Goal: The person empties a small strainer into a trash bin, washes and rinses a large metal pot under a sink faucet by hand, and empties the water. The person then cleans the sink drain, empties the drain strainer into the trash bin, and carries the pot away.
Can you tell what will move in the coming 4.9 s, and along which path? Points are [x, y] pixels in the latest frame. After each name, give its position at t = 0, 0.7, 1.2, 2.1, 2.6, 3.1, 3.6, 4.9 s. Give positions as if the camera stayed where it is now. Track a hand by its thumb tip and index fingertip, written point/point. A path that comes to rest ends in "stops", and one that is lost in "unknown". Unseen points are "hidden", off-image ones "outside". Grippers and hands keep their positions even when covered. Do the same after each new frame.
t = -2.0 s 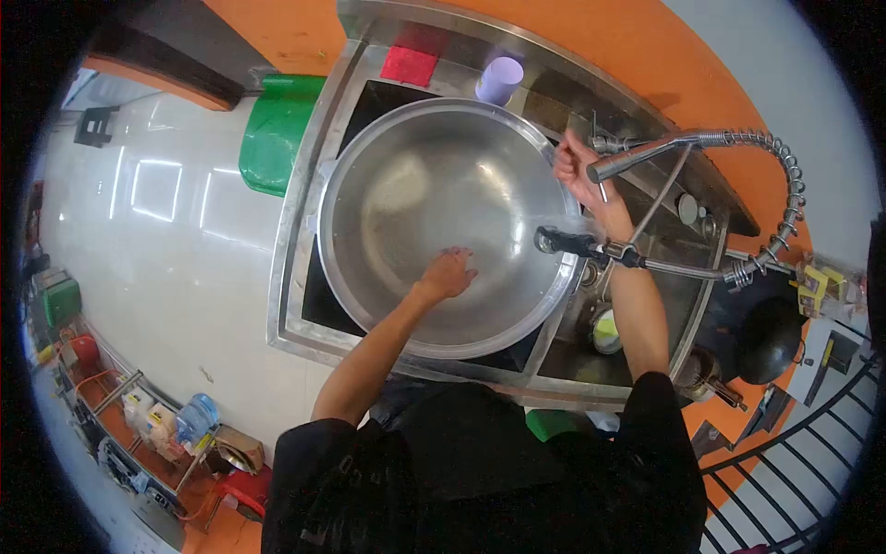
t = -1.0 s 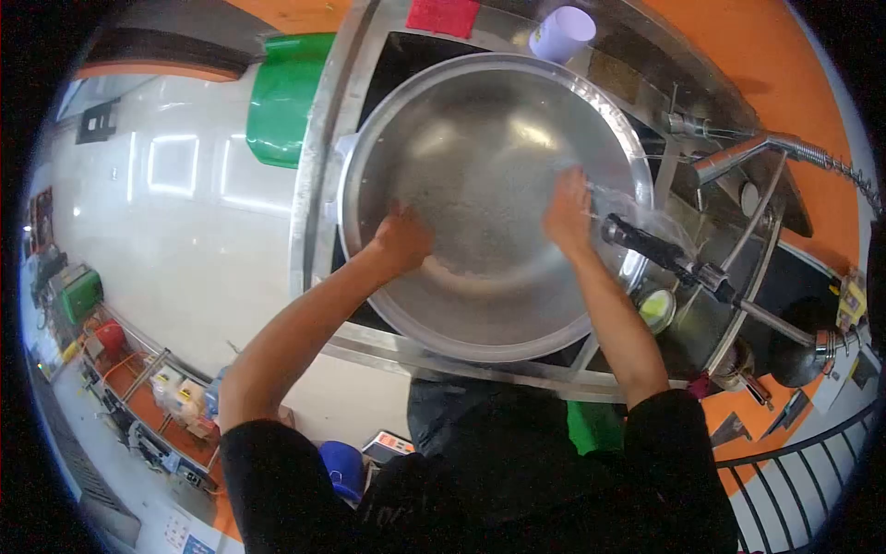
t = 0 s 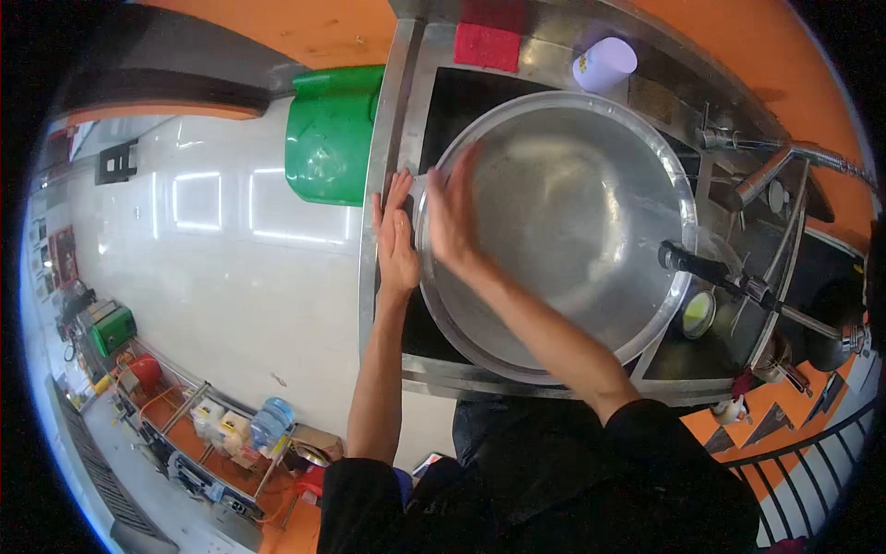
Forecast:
large metal pot: [554, 235] [569, 243] [575, 239] [578, 238] [579, 237] [584, 236] [583, 228] [567, 237]
left hand: [400, 211]/[411, 178] [402, 216]/[417, 182] [412, 213]/[423, 182] [421, 212]/[430, 183] [426, 218]/[433, 187] [439, 202]/[440, 170] [467, 145]/[449, 156] [479, 141]/[473, 128]
right hand: [431, 173]/[469, 144] [428, 247]/[435, 207] [461, 353]/[449, 320] [483, 151]/[483, 135] [444, 253]/[440, 217] [492, 288]/[485, 265] [498, 197]/[508, 174] [469, 281]/[482, 275]

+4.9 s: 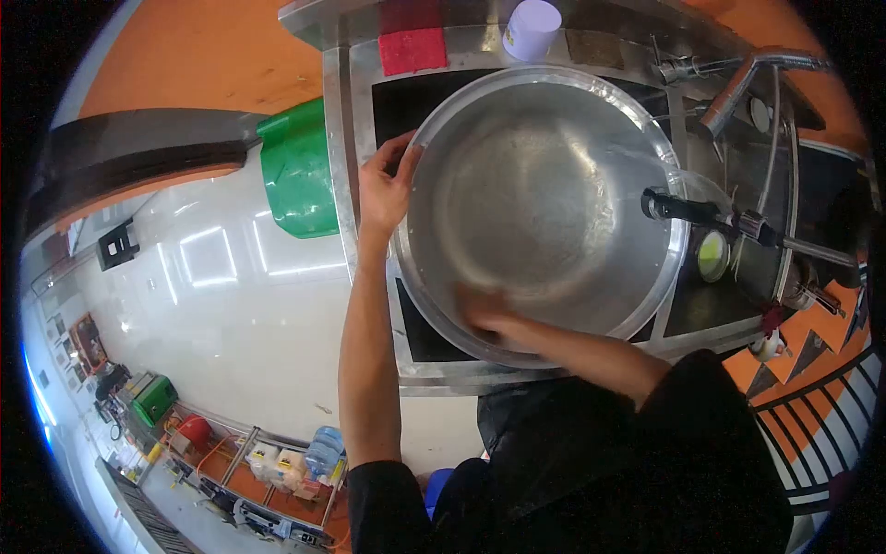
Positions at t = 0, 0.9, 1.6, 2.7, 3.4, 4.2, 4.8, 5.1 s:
left hand: [420, 147]/[414, 136] [458, 164]/[453, 114] [477, 292]/[471, 294] [460, 299]/[461, 292] [443, 291]/[444, 275] [468, 296]/[461, 299] [461, 296]/[462, 293] [458, 296]/[455, 297]
right hand: [461, 280]/[475, 270] [533, 339]/[538, 309] [509, 148]/[515, 140] [470, 240]/[472, 227] [427, 259]/[447, 237] [420, 186]/[450, 165] [416, 176]/[453, 157] [417, 165]/[452, 158]

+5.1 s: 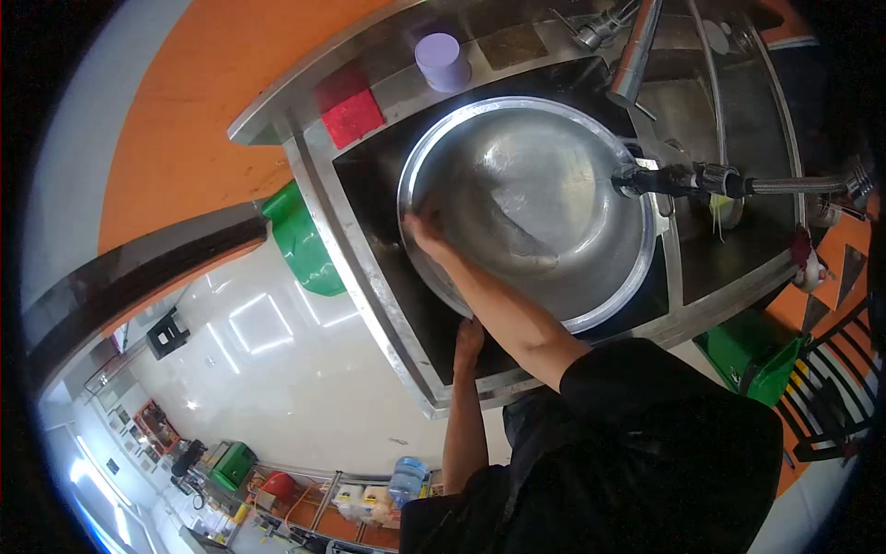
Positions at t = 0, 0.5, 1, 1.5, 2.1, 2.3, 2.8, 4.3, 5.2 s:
left hand: [479, 315]/[479, 316] [483, 312]/[483, 322] [483, 321]/[471, 328] [497, 242]/[490, 225] [548, 330]/[546, 301] [533, 311]/[533, 287] [509, 277]/[498, 249] [538, 346]/[536, 317] [529, 344]/[520, 323]
right hand: [401, 211]/[434, 192] [422, 271]/[436, 228] [470, 209]/[466, 197] [563, 256]/[569, 248] [430, 195]/[419, 199] [509, 240]/[513, 241] [518, 250]/[521, 253] [483, 125]/[496, 119] [407, 215]/[438, 180]

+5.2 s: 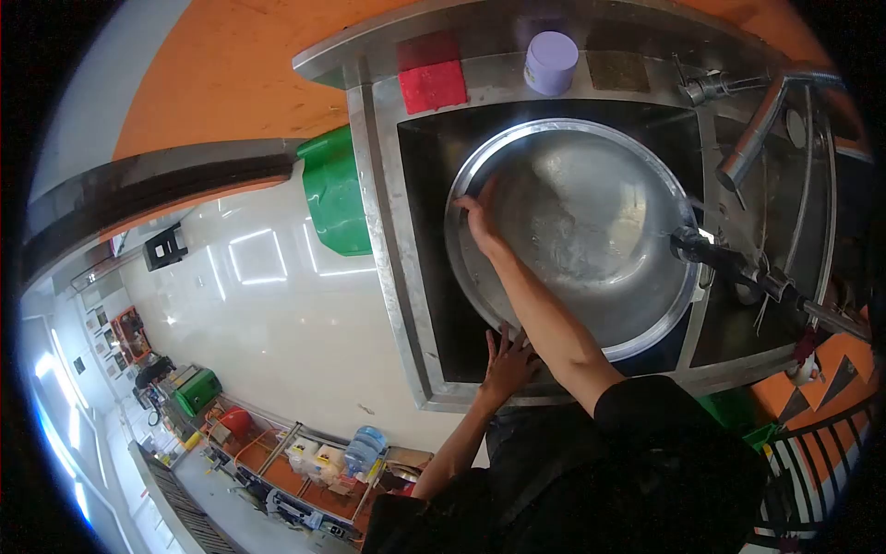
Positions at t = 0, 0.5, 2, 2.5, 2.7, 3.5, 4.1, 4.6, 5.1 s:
large metal pot: [572, 241] [574, 241] [590, 253] [590, 247] [600, 265] [614, 345] [537, 403] [589, 432] [532, 545]
left hand: [538, 362]/[535, 339] [536, 345]/[522, 320] [494, 190]/[471, 155] [478, 155]/[451, 172] [474, 167]/[442, 183] [461, 422]/[378, 446] outside unknown
right hand: [457, 201]/[495, 174] [562, 280]/[562, 275] [652, 346]/[663, 356] [672, 321]/[666, 334] [694, 329]/[682, 336] [706, 286]/[699, 277] [563, 288]/[547, 284] [521, 326]/[514, 328] [531, 343]/[513, 320]

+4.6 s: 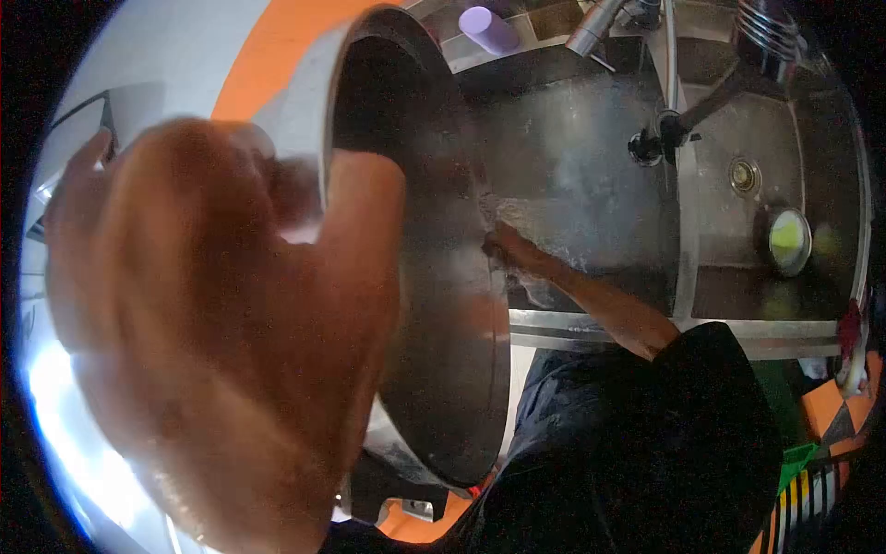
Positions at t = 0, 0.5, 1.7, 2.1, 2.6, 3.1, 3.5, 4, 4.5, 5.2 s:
large metal pot: [415, 256] [299, 281] [363, 344] [370, 326] [407, 306] [407, 315] [402, 313] stops
chrome faucet handle: [597, 3] [597, 3] [597, 3] [597, 3] outside [615, 16] [637, 12] hidden hidden hidden
left hand: [271, 185]/[215, 220] [78, 315]/[80, 320] [320, 386]/[332, 382] [324, 375]/[338, 368] [329, 372]/[336, 372] stops
right hand: [482, 239]/[483, 245] [472, 242]/[469, 229] [373, 278]/[393, 252] [367, 275]/[400, 253] outside [566, 4]/[554, 19] [565, 180]/[567, 180] [568, 206]/[568, 197] [562, 205]/[567, 189] [570, 181]/[566, 179]

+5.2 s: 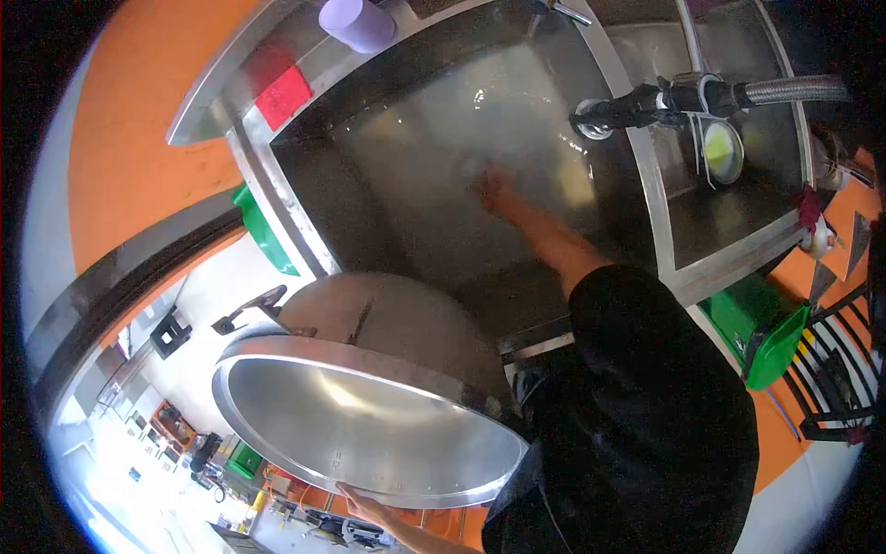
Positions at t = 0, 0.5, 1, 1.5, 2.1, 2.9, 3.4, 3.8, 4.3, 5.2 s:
right hand: [484, 173]/[478, 173] [476, 202]/[477, 184] [492, 205]/[482, 188] [481, 197]/[481, 177] [464, 200]/[464, 181] [481, 204]/[481, 192] [488, 201]/[488, 185] [532, 164]/[540, 142] [484, 115]/[495, 93] [448, 220]/[435, 195]

